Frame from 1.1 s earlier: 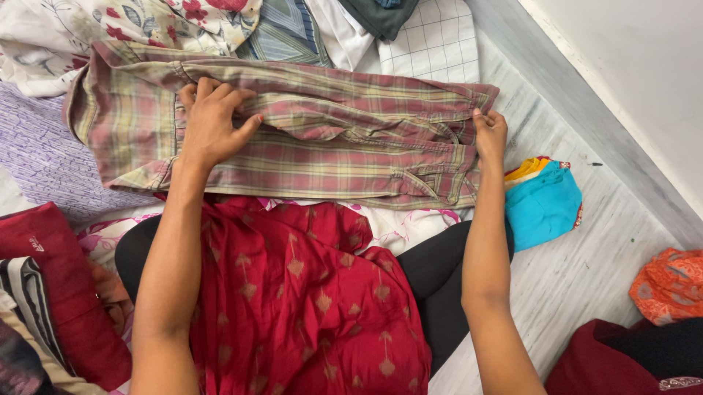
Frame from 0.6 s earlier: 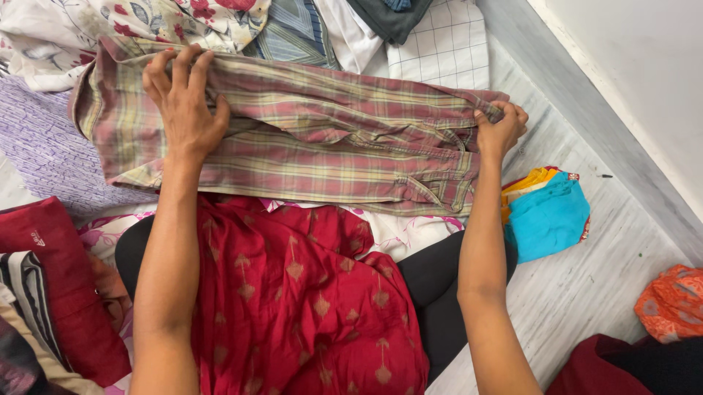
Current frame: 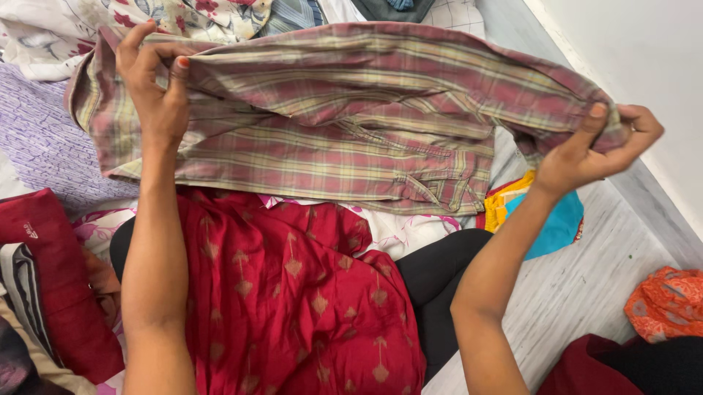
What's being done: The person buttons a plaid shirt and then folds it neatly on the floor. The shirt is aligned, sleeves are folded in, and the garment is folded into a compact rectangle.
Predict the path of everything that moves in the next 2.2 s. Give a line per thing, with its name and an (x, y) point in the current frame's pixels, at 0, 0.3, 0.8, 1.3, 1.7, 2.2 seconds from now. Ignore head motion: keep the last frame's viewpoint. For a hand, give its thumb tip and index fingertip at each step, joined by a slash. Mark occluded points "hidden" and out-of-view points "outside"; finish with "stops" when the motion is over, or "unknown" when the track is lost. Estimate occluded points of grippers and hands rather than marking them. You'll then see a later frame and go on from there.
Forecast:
pink and beige plaid shirt: (302, 118) (306, 131) (298, 129) (295, 132) stops
left hand: (190, 60)/(186, 60) (195, 68)/(186, 68) (267, 109)/(264, 100) (226, 89)/(217, 64) (240, 99)/(217, 55) (279, 123)/(273, 87)
right hand: (599, 105)/(614, 118) (596, 127)/(608, 132) (498, 111)/(505, 109) (495, 118)/(505, 110) (378, 125)/(396, 92) (359, 127)/(369, 96)

